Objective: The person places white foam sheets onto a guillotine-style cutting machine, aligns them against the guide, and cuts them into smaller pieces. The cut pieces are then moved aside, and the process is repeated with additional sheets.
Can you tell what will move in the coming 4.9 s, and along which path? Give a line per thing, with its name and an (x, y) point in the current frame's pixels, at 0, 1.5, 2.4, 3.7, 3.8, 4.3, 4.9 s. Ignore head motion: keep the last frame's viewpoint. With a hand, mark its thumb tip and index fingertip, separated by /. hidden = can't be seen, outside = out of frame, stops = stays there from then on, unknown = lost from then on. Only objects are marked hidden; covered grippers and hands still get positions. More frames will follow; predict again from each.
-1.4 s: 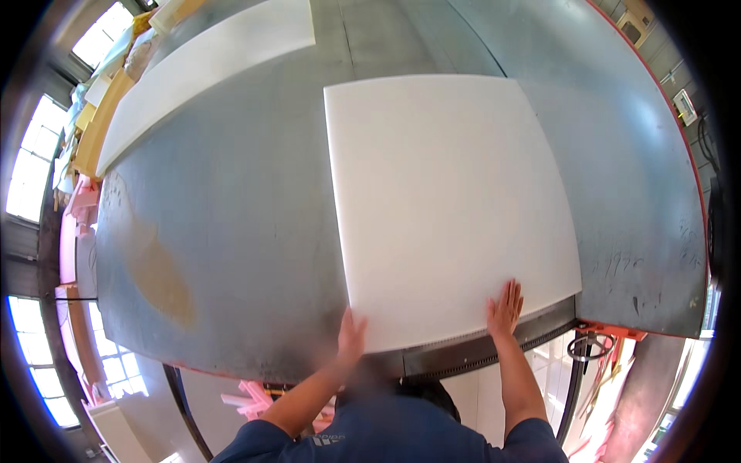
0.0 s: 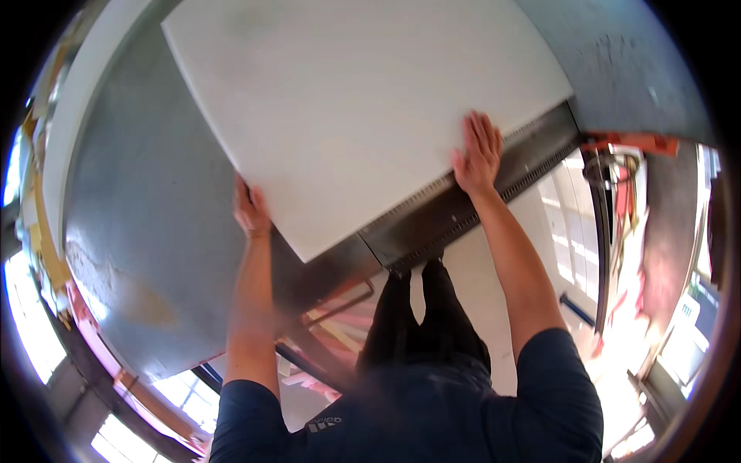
white square foam sheet: (365, 93) (346, 34) (353, 41) (422, 88) (421, 95) (424, 78) (402, 43)
grey metal sliding cutter table: (174, 174) (149, 136) (161, 161) (199, 203) (198, 203) (197, 200) (190, 168)
left hand: (256, 184)/(239, 170) (250, 182)/(245, 173) (250, 182)/(245, 172) (352, 295)/(342, 292) (356, 292)/(346, 283) (355, 277)/(346, 276) (364, 279)/(353, 275)

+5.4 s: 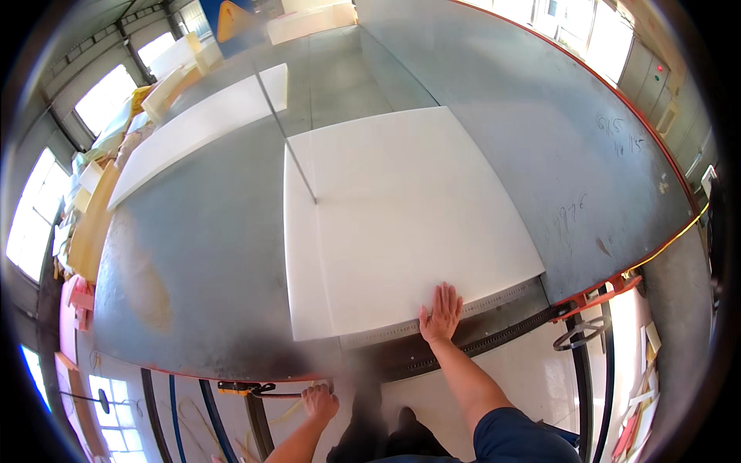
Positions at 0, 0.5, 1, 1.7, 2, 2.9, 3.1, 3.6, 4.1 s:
white square foam sheet: (423, 214) (413, 204) (404, 202) (410, 215) (416, 229) (257, 60) (175, 57) (238, 57) (252, 82)
wider white foam strip: (304, 237) (304, 237) (307, 232) (186, 316) (172, 349) stops
grey metal sliding cutter table: (237, 237) (230, 219) (236, 225) (254, 225) stops
left hand: (334, 396)/(328, 390) (329, 386)/(319, 376) (317, 315)/(306, 323) (190, 391)/(185, 391) (234, 342)/(240, 339) (62, 227)/(53, 205) unknown
right hand: (424, 308)/(440, 287) (426, 311)/(441, 289) (433, 310)/(446, 288) (425, 294)/(426, 298) (402, 296)/(399, 301) (211, 69)/outside (128, 87)/outside (203, 151)/(234, 21) (308, 192)/(325, 151)

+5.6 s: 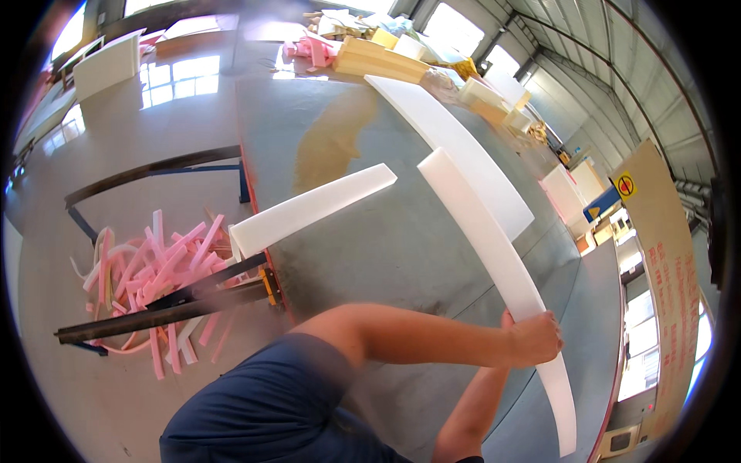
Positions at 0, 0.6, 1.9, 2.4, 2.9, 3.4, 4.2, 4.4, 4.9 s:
white square foam sheet: (509, 272) (442, 371) hidden (502, 420) (502, 420) (502, 420) (502, 420) (502, 420) (478, 382)
grey guide fence with red trim: (591, 336) (591, 336) outside outside outside outside outside outside outside
left hand: (535, 344)/(547, 335) (365, 389)/(387, 382) unknown
right hand: (528, 334)/(524, 335) outside outside outside outside outside outside outside outside

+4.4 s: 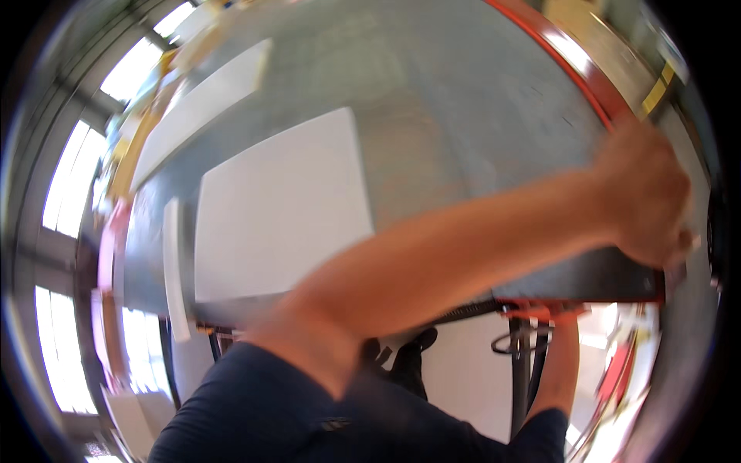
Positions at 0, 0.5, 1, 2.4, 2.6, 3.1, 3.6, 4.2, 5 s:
white square foam sheet: (278, 208) (254, 211) (282, 217) (318, 208) (294, 209) (252, 203) (242, 177) (261, 184) (261, 239)
grey metal sliding cutter table: (197, 162) (197, 162) (197, 162) (197, 162) (197, 162) (197, 162) (197, 162) (163, 177) (186, 247)
grey guide fence with red trim: (521, 122) (604, 134) stops
left hand: (670, 241)/(645, 215) (320, 266)/(308, 247) (205, 275)/(211, 275) (238, 252)/(248, 254) (243, 254)/(251, 252) (260, 270)/(259, 265) (250, 251)/(250, 238) (249, 245)/(251, 237) (248, 244)/(249, 236)
right hand: (565, 269)/(560, 266) (487, 324)/(479, 333) (326, 289)/(319, 301) (417, 270)/(410, 281) (424, 272)/(429, 287) (328, 263)/(341, 246) (325, 271)/(340, 252) (327, 283)/(338, 265) (322, 278)/(332, 262)

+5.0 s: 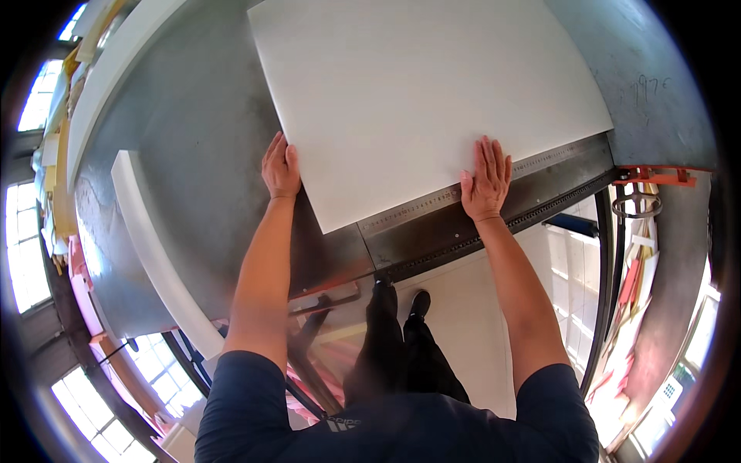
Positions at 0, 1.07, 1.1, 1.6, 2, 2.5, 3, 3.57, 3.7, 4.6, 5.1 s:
white square foam sheet: (423, 93) (429, 46) (432, 47) (470, 61) (501, 72) (517, 82) (516, 95) (503, 75) (496, 74) (468, 59) (478, 78)
narrow white foam strip: hidden hidden hidden hidden hidden hidden (372, 92) (372, 92) (372, 92) (354, 102) (298, 107)
grey metal sliding cutter table: (214, 139) (216, 79) (221, 77) (265, 79) (327, 80) (322, 95) (311, 117) (284, 114) (275, 114) (256, 116) (229, 60)
left hand: (293, 146)/(287, 134) (311, 122)/(305, 111) (313, 121)/(307, 110) (345, 113)/(340, 105) (393, 163)/(389, 161) (416, 222)/(412, 214) (409, 237)/(404, 234) (401, 255)/(394, 248) (400, 259)/(392, 253) (392, 175)/(369, 185) (358, 166)/(341, 177)
right hand: (465, 169)/(479, 143) (470, 144)/(483, 121) (471, 143)/(484, 121) (489, 143)/(500, 123) (506, 130)/(515, 115) (509, 122)/(518, 109) (504, 136)/(515, 121) (497, 150)/(508, 131) (495, 153)/(506, 134) (492, 165)/(501, 144) (466, 164)/(480, 139)

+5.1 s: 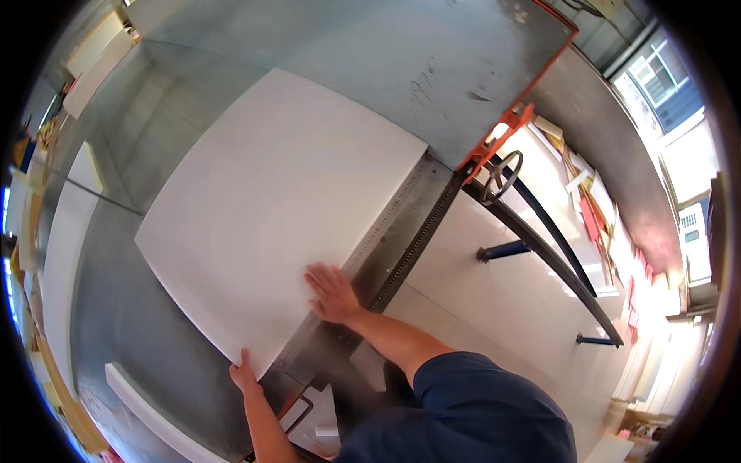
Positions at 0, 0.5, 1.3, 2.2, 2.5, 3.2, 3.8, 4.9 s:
white square foam sheet: (284, 208) (276, 205) (263, 199) (87, 257) hidden hidden outside outside
narrow white foam strip: (185, 315) (186, 317) (183, 365) (190, 383) (190, 383) hidden hidden hidden
grey metal sliding cutter table: (122, 295) (117, 286) (177, 295) (177, 295) (177, 295) hidden hidden hidden
left hand: (245, 347)/(243, 356) (246, 350)/(244, 355) (222, 416)/(222, 416) outside outside unknown
right hand: (312, 302)/(308, 274) (310, 302)/(309, 275) (347, 234)/(349, 241) (105, 213)/(113, 189) unknown

